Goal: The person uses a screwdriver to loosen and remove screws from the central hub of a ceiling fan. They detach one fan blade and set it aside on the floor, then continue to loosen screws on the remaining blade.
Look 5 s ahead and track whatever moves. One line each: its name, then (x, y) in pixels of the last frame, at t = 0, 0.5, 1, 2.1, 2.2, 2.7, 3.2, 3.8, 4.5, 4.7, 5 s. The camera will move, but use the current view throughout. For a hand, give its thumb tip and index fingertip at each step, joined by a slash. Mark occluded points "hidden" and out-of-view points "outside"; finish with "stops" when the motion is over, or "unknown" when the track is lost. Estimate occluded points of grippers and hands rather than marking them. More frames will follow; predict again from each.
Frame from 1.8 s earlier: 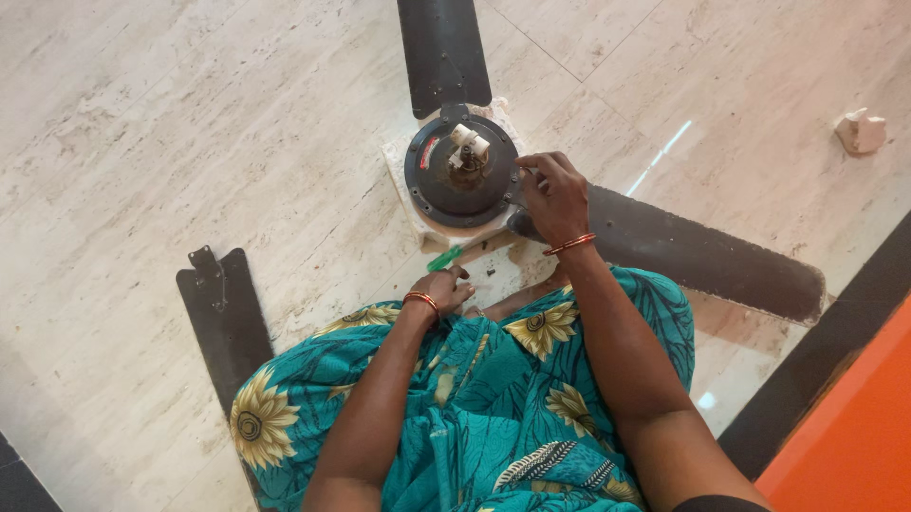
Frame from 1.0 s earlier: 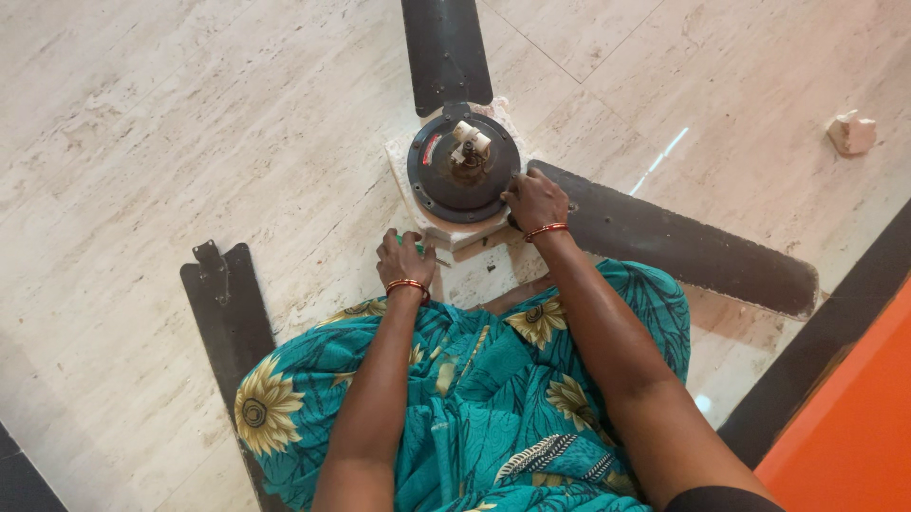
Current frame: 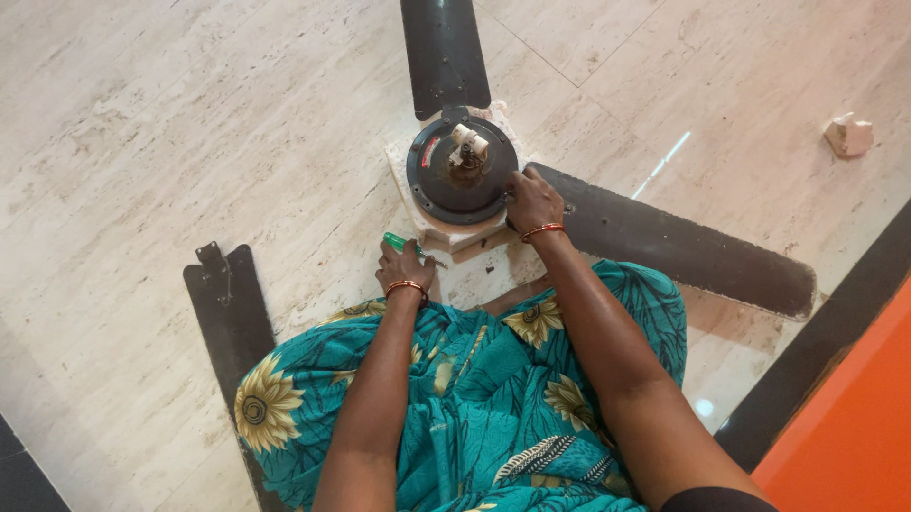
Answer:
green-handled screwdriver: (401, 246) (398, 246) (399, 242) (431, 235) (434, 229) (573, 243) (630, 150) (618, 154) (614, 158) (607, 160) (602, 162)
left hand: (431, 260)/(410, 242) (433, 261)/(412, 243) (434, 263)/(413, 245) (417, 249)/(397, 240) (409, 245)/(390, 239) (453, 253)/(436, 231) (449, 258)/(432, 224) stops
right hand: (507, 195)/(506, 186) (507, 196)/(507, 192) (492, 219)/(493, 214) (488, 202)/(490, 196) (476, 207)/(479, 199) (446, 229)/(442, 211) (547, 151)/(553, 131) (549, 156)/(560, 142) (521, 160)/(538, 149) stops

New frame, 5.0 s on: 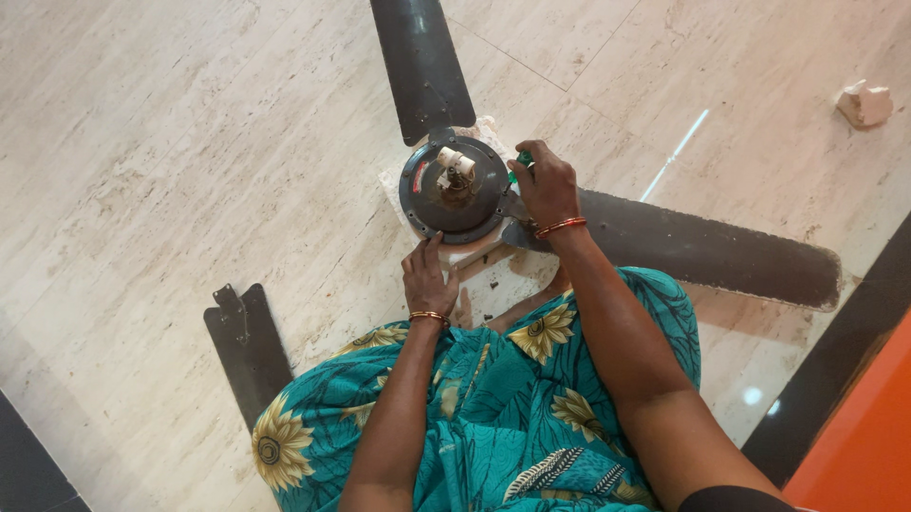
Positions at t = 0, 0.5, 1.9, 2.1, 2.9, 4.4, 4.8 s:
right hand: (508, 160)/(519, 149) (516, 157)/(518, 156) (496, 160)/(513, 163) (499, 168)/(509, 165) (492, 137)/(480, 147) (530, 196)/(518, 190) (514, 200)/(517, 194)

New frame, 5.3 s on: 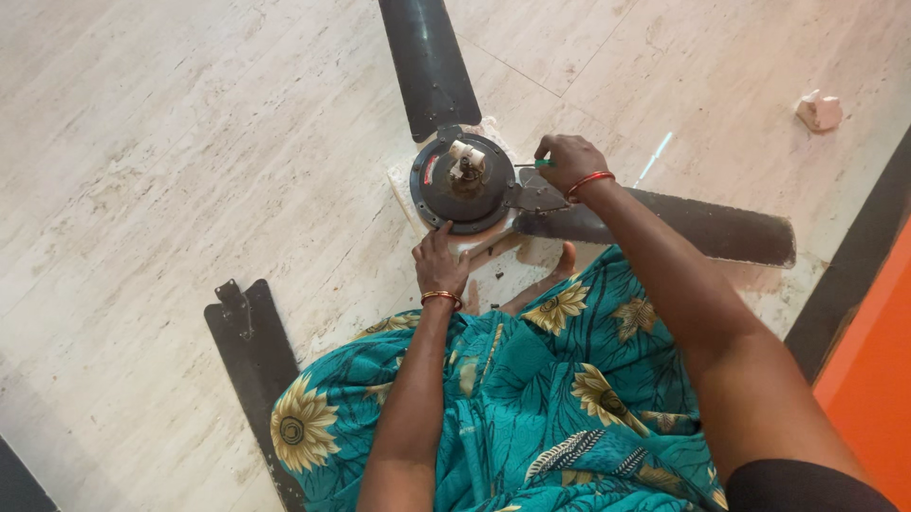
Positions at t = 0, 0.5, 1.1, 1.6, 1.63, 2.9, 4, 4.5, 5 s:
green-handled screwdriver: (539, 164) (547, 185) (545, 173) (536, 169) (535, 169) (542, 175) (542, 176) (539, 177) (528, 172)
right hand: (541, 168)/(542, 158) (557, 179)/(563, 171) (553, 164)/(561, 158) (540, 162)/(548, 155) (538, 162)/(546, 157) (539, 165)/(545, 165) (546, 171)/(553, 167) (538, 169)/(551, 164) (532, 173)/(532, 168)

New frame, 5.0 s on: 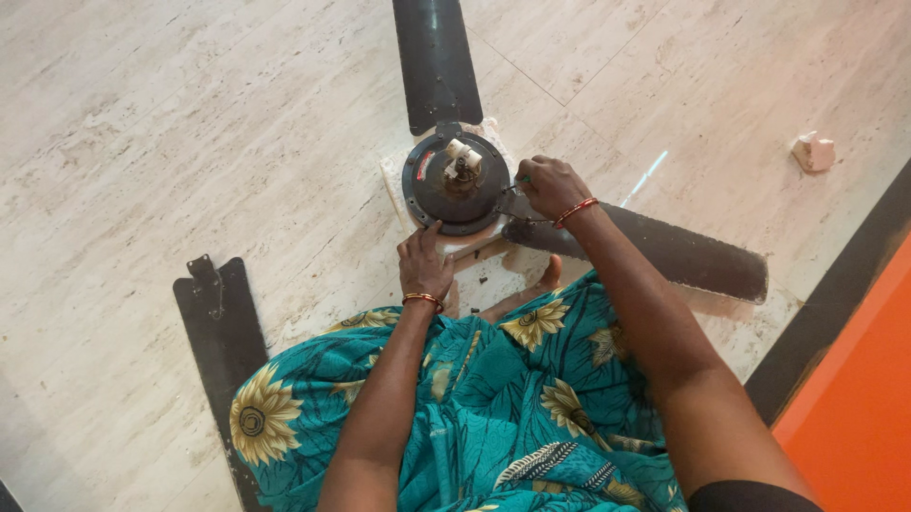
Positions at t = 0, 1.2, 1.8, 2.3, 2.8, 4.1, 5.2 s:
green-handled screwdriver: (518, 182) (513, 183) (513, 188) (537, 193) (539, 189) (533, 186) (529, 189)
right hand: (522, 184)/(522, 179) (509, 154)/(525, 165) (526, 181)/(513, 172) (541, 192)/(545, 183) (545, 181)/(556, 173) (538, 178)/(547, 170) (523, 179)/(539, 184)

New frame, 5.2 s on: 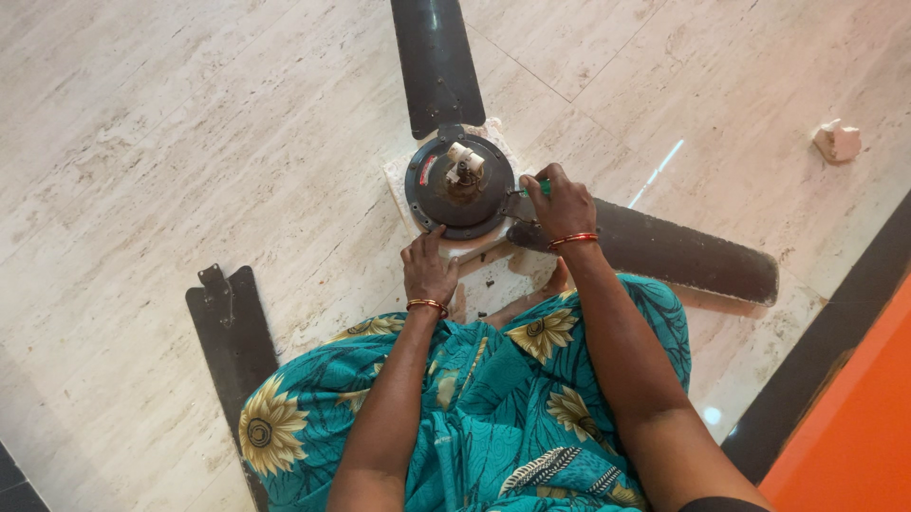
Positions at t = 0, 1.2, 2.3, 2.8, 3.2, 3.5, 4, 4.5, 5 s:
left hand: (456, 261)/(439, 228) (455, 261)/(438, 227) (456, 264)/(440, 230) (465, 290)/(449, 251) (492, 324)/(488, 302) stops
right hand: (523, 179)/(540, 183) (532, 180)/(541, 180) (541, 191)/(544, 181) stops

